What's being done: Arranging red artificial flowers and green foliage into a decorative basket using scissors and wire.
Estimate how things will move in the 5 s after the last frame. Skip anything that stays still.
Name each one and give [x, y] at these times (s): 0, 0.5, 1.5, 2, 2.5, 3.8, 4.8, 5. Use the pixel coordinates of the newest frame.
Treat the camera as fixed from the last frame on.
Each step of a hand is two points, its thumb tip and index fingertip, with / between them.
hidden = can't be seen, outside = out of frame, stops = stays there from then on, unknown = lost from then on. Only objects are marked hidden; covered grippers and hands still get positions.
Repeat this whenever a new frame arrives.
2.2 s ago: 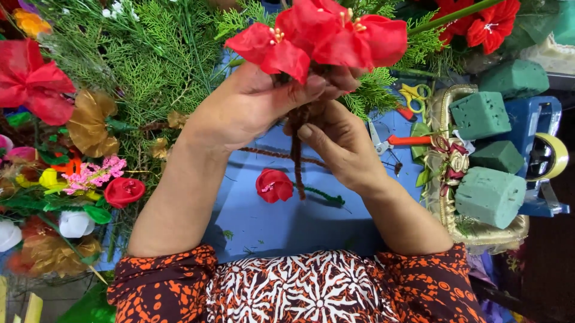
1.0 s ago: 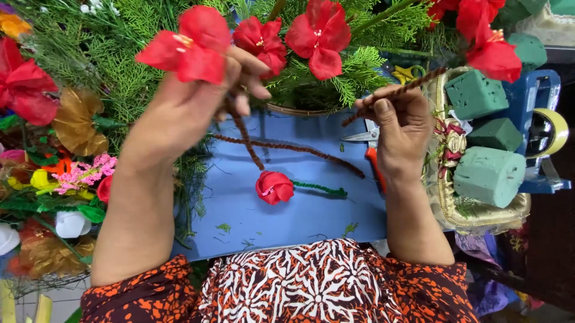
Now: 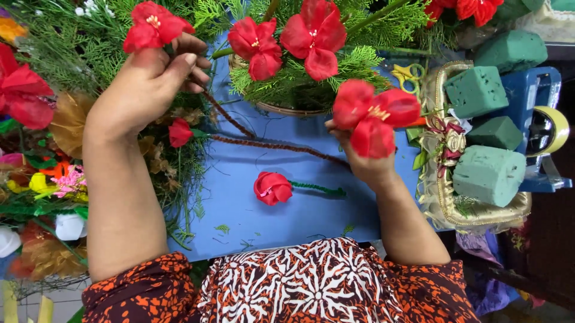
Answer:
red artificial flower with brown stem: [156, 27] [146, 76] [194, 98] [179, 77] [56, 54] [252, 82] [215, 62] [211, 64]
red artificial flower with brown stem: [374, 115] [347, 125] [344, 106] [289, 115] [260, 138] [231, 176] stops
orange-handled pruning shears: [387, 124] [387, 124] [387, 124] [387, 124] [387, 124] [387, 124] [387, 124] [376, 140]
left hand: [192, 56]/[206, 52] [173, 87]/[207, 61] [197, 89]/[229, 65] [175, 80]/[215, 51] [147, 50]/[180, 39] [285, 101]/[311, 100] [276, 102]/[288, 97] [276, 100]/[288, 97]
right hand: [339, 126]/[337, 122] [343, 133]/[349, 137] [341, 127]/[343, 134] [330, 134]/[318, 129] [312, 137]/[304, 133] [311, 135]/[309, 127] [368, 180]/[387, 118] [370, 177]/[385, 113]

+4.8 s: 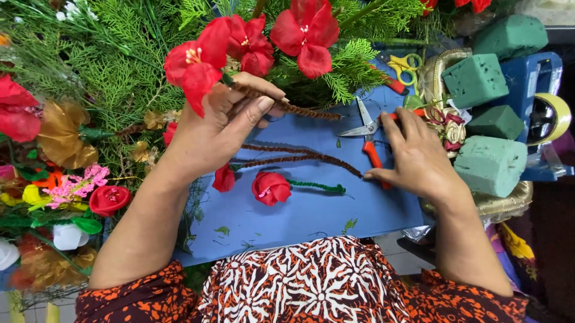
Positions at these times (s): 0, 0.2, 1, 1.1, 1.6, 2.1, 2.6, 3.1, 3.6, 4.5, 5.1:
red artificial flower with brown stem: [201, 65] [197, 67] [179, 70] [189, 73] [207, 83] [219, 99] [228, 104] [234, 108] [242, 125] [241, 128] [249, 127]
orange-handled pruning shears: [373, 136] [374, 137] [357, 160] [358, 161] [351, 153] [343, 154] [340, 156] [342, 157] [346, 158] [347, 154] [348, 161]
left hand: [267, 103]/[280, 97] [267, 102]/[279, 98] [263, 105]/[274, 103] [269, 112]/[279, 111] [278, 118]/[290, 117] [293, 124]/[310, 123] [299, 129]/[314, 128] [303, 131]/[317, 131] [313, 138]/[325, 136] [313, 137]/[325, 136] [314, 143]/[327, 145]
right hand: [367, 176]/[383, 111] [369, 172]/[381, 107] [353, 181]/[355, 151] [351, 180]/[349, 147] [341, 171]/[338, 144] [336, 173]/[332, 145] [331, 176]/[330, 156] [339, 177]/[340, 162] [336, 176]/[339, 156] [339, 175]/[340, 158] [340, 180]/[339, 155]

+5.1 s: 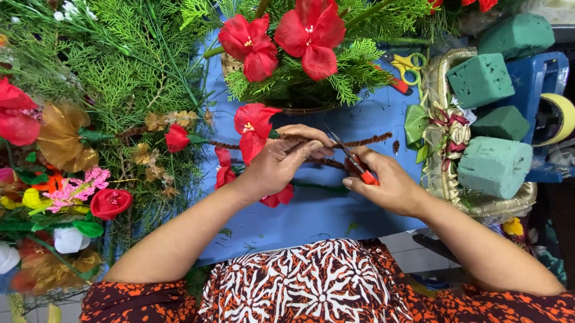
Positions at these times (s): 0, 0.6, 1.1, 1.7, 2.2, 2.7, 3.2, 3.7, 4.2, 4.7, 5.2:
red artificial flower with brown stem: [254, 128] [264, 126] [294, 107] [382, 137] [386, 130] [487, 90] [450, 28] [421, 30] [421, 34] stops
orange-handled pruning shears: [354, 161] [365, 154] [361, 139] [365, 136] stops
left hand: [321, 144]/[333, 146] [324, 145]/[335, 146] [323, 144]/[332, 149] [330, 154]/[352, 147] [319, 150]/[337, 143] [314, 131]/[314, 115] [213, 61]/[217, 67] [228, 78]/[224, 45] [240, 97]/[232, 45] [243, 92]/[235, 47] [247, 91]/[236, 48]
right hand: [346, 181]/[344, 155] [362, 174]/[367, 161] [356, 165]/[372, 118] [352, 157]/[353, 142] [342, 144]/[344, 139] [423, 96]/[419, 91] [396, 32]/[392, 27] [376, 33]/[373, 27] [371, 34]/[368, 32] [364, 39]/[361, 35] [361, 40]/[360, 36]

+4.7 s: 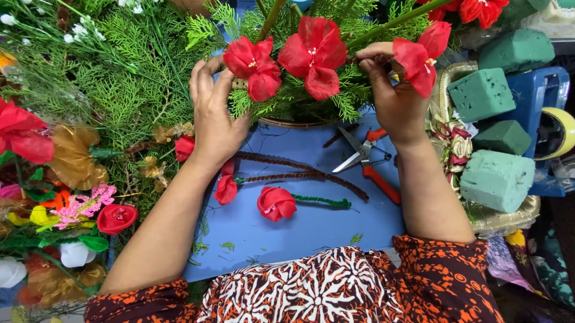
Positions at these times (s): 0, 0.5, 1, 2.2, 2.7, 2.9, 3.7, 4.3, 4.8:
red artificial flower with brown stem: [420, 58] [421, 57] [444, 49] [272, 133] [287, 138] [324, 154] [478, 96] [439, 42] [433, 48]
left hand: [246, 107]/[239, 65] [250, 107]/[239, 66] [252, 105]/[240, 66] [303, 148]/[299, 143] [306, 148]/[301, 144] [319, 162]/[313, 165] [246, 119]/[249, 96] [233, 83]/[222, 57] [259, 90]/[247, 69]
right hand: [365, 59]/[363, 55] [362, 59]/[362, 56] [377, 53]/[377, 49] [343, 170]/[345, 138] [356, 167]/[357, 142] [315, 179]/[322, 164] [398, 85]/[407, 85] [373, 45]/[381, 41] [364, 53]/[367, 48]

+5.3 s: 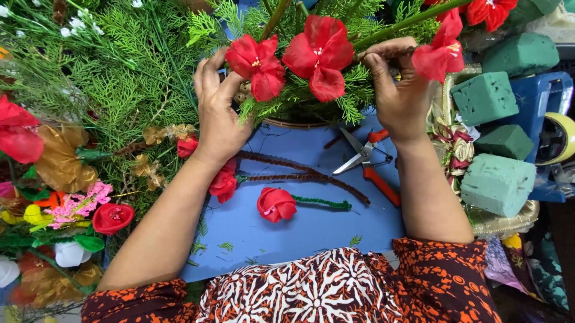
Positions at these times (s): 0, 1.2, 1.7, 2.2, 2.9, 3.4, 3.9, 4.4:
red artificial flower with brown stem: [439, 51] [429, 50] [425, 52] [418, 53] [413, 57] [418, 53] [422, 51] [480, 52]
left hand: [256, 100]/[252, 70] [270, 98]/[262, 75] [259, 99]/[261, 82] [264, 98]/[262, 80] [260, 101]/[259, 80] [261, 102]/[259, 78] [264, 101]/[260, 81] [261, 99]/[257, 86]
right hand: [369, 54]/[375, 51] [360, 56]/[361, 55] [358, 58]/[360, 56] [355, 63]/[357, 58] [352, 62]/[354, 58] [356, 59]/[358, 57] [361, 55]/[362, 53] [395, 48]/[389, 47]

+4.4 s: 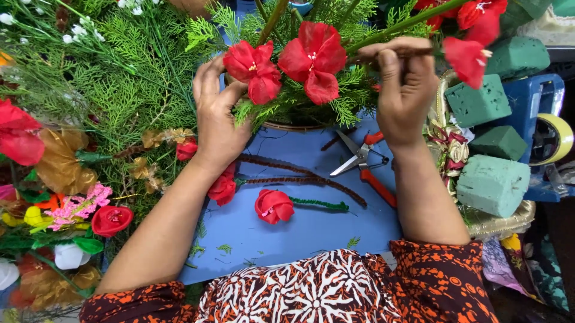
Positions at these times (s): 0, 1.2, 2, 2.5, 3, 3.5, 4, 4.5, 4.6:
red artificial flower with brown stem: [466, 54] [285, 164] [208, 127] [172, 132] [191, 153] [215, 147] [218, 146] [227, 146] [228, 147]
orange-handled pruning shears: [365, 157] [365, 157] [366, 162] [379, 165] [337, 183] [325, 173] [324, 174] stops
left hand: [258, 103]/[253, 90] [318, 182]/[316, 179] [267, 147]/[275, 134] [235, 137]/[243, 129] [254, 156]/[261, 148] [271, 154]/[279, 154] [271, 155]/[280, 156] [277, 160]/[284, 160] [278, 159]/[286, 159]
right hand: [385, 51]/[379, 51] [321, 189]/[319, 188] [366, 197]/[368, 130] [387, 185]/[386, 146] [333, 202]/[328, 172] [315, 189]/[313, 168] [314, 189]/[319, 175] [316, 188]/[318, 180] [318, 188]/[320, 182]

